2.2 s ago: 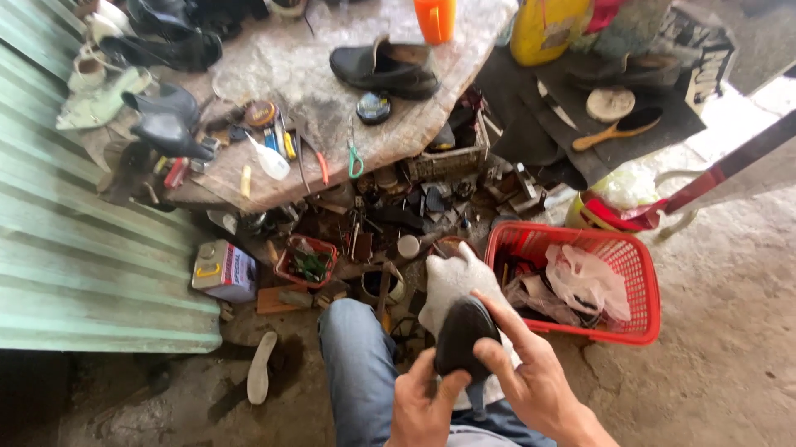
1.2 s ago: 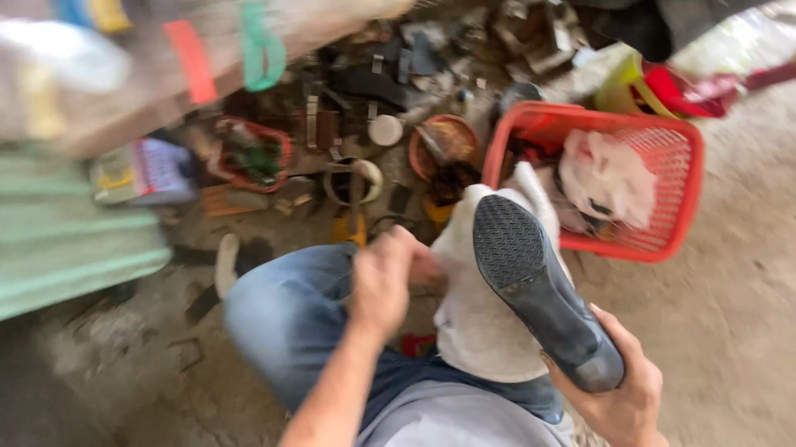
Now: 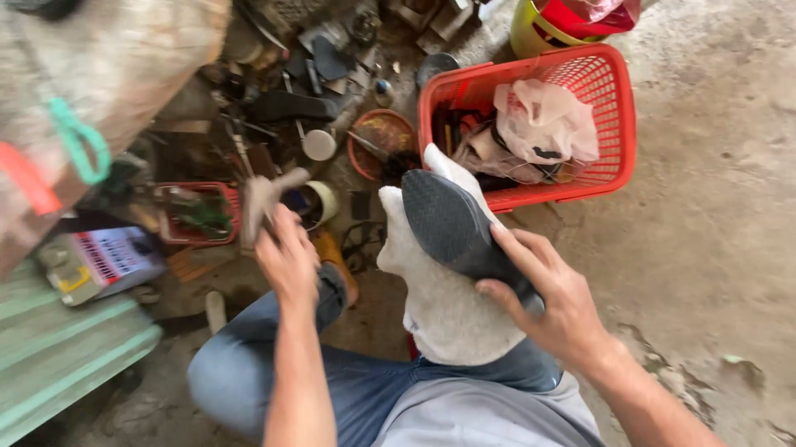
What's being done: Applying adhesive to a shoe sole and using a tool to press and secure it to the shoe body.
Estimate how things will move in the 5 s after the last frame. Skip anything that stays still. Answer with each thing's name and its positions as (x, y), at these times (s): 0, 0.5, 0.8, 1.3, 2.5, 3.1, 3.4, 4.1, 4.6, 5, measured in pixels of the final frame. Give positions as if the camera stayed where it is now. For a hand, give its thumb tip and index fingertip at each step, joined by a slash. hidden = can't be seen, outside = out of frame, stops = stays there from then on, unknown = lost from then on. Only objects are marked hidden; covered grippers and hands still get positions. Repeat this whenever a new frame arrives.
black high-heeled shoe: (470, 240) (445, 249) (445, 247) (433, 241) (427, 247) (427, 258) (426, 253) (429, 265) (426, 265) (424, 257)
metal cobbler's hammer: (266, 202) (398, 334) (403, 335) (395, 324) (376, 327) (373, 351) (376, 328) (376, 329) (377, 314) (352, 350)
left hand: (279, 210)/(302, 225) (417, 334)/(414, 316) (425, 334)/(420, 326) (418, 326)/(413, 297) (400, 325)/(398, 303) (407, 346)/(405, 317) (407, 325)/(400, 303) (399, 328)/(402, 300) (398, 314)/(402, 285) (382, 337)/(383, 311)
right hand: (485, 286)/(495, 228) (471, 285)/(467, 236) (467, 287)/(463, 237) (459, 286)/(453, 228) (456, 288)/(447, 233) (461, 301)/(447, 249) (460, 298)/(443, 244) (459, 301)/(437, 241) (453, 299)/(435, 232) (456, 293)/(438, 230)

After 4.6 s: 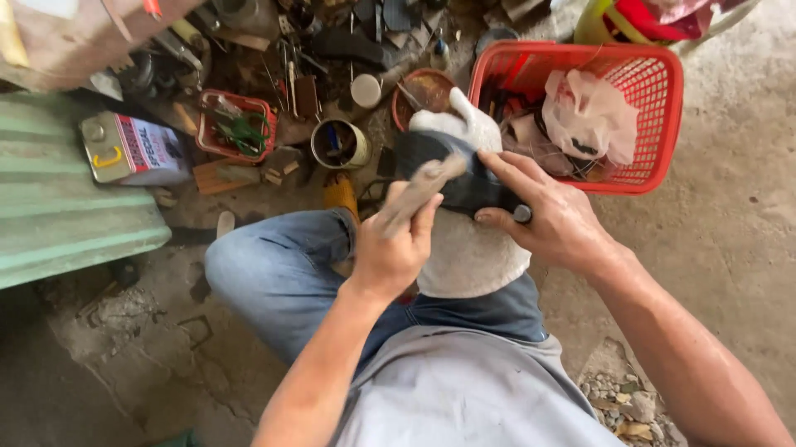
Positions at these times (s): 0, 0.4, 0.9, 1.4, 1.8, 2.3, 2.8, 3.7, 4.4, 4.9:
black high-heeled shoe: (463, 181) (462, 174) (461, 178) (498, 198) (502, 213) (509, 212) (516, 218) (533, 202) (544, 173) (516, 150)
metal cobbler's hammer: (417, 192) (389, 214) (382, 216) (372, 259) (395, 222) (389, 226) (374, 213) (401, 218) (342, 241) (388, 230)
left hand: (438, 193)/(447, 171) (420, 207)/(427, 184) (404, 208)/(427, 188) (409, 233)/(412, 239) (415, 219)/(420, 215) (424, 227)/(424, 206) (392, 226)/(404, 219) (421, 221)/(424, 207) (357, 238)/(357, 215) (410, 235)/(408, 227)
right hand: (479, 219)/(479, 151) (483, 215)/(482, 151) (487, 220)/(487, 165) (520, 238)/(522, 188) (527, 248)/(524, 196) (537, 249)/(531, 196) (546, 252)/(535, 203) (586, 195)/(571, 180) (568, 127)/(587, 138) (521, 111)/(547, 107)

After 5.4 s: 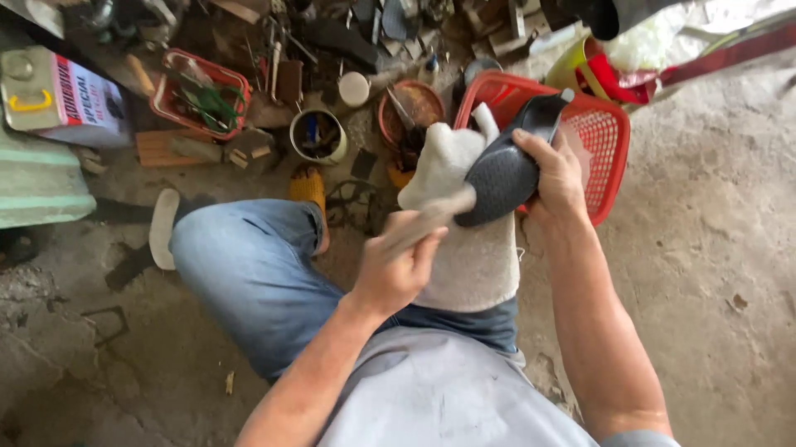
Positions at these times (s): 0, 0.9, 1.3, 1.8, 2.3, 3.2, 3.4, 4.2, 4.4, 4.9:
black high-heeled shoe: (512, 164) (496, 161) (493, 163) (500, 162) (501, 171) (508, 170) (505, 184) (489, 187) stops
metal cobbler's hammer: (423, 221) (411, 192) (422, 177) (423, 176) (431, 220) (390, 193) (428, 203) (436, 161) (461, 162) (479, 176)
left hand: (446, 230)/(440, 225) (425, 201)/(434, 192) (437, 187)/(441, 190) (445, 174)/(449, 163) (444, 233)/(451, 202) (416, 207)/(418, 247) (439, 217)/(444, 188) (453, 187)/(455, 190) (476, 176)/(487, 149) (513, 178)/(494, 163)
right hand: (521, 131)/(536, 124) (490, 132)/(538, 81) (488, 137)/(537, 90) (498, 133)/(543, 88) (490, 108)/(507, 81) (543, 122)/(573, 119) (542, 143)/(566, 135) (493, 225)/(516, 175) stops

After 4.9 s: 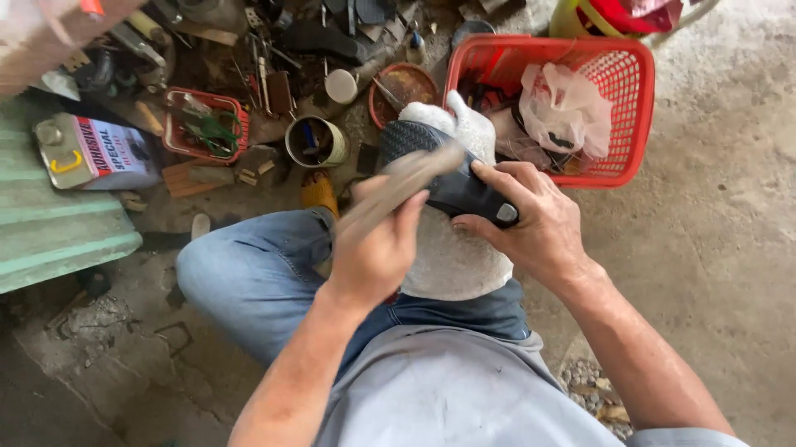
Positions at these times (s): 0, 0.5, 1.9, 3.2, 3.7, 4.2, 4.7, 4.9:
black high-heeled shoe: (450, 180) (447, 181) (447, 175) (453, 174) (455, 183) (454, 185) (472, 195) (484, 196)
metal cobbler's hammer: (398, 189) (389, 187) (383, 210) (376, 208) (352, 222) (366, 228) (361, 231) (317, 241)
left hand: (431, 187)/(417, 170) (424, 195)/(423, 163) (425, 206)/(420, 189) (394, 212)/(387, 187) (376, 218)/(381, 198) (379, 238)/(380, 214) (384, 235)/(374, 222) (378, 218)/(376, 209)
right hand: (462, 221)/(475, 165) (460, 221)/(476, 165) (463, 222)/(480, 168) (464, 217)/(479, 163) (475, 225)/(490, 175) (482, 227)/(486, 184) (500, 228)/(502, 182) (505, 226)/(506, 180)

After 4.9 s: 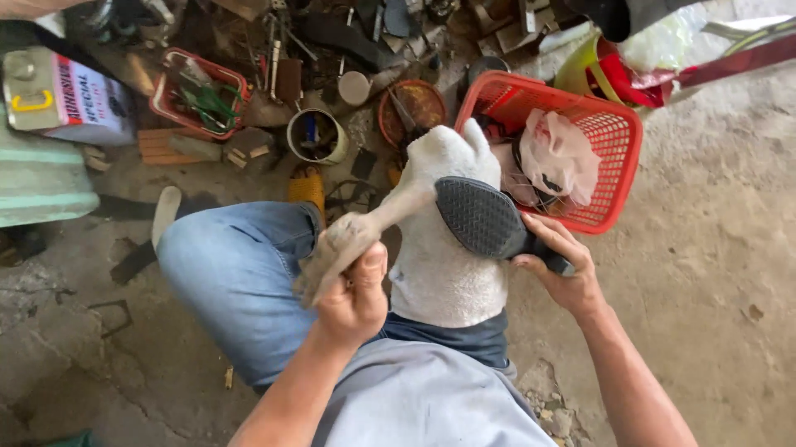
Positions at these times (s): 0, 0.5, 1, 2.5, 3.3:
black high-heeled shoe: (498, 226) (505, 228) (498, 219) (491, 234) (455, 246)
metal cobbler's hammer: (354, 242) (345, 189) (376, 190) (324, 132) (306, 142)
left hand: (415, 230)/(409, 220) (389, 193)/(398, 189) (409, 198)/(411, 184) (329, 149)/(316, 135) (438, 276)/(393, 211)
right hand: (512, 258)/(522, 215) (525, 261)/(531, 218) (528, 243)/(521, 198) (501, 270)/(525, 233) (462, 336)/(478, 280)

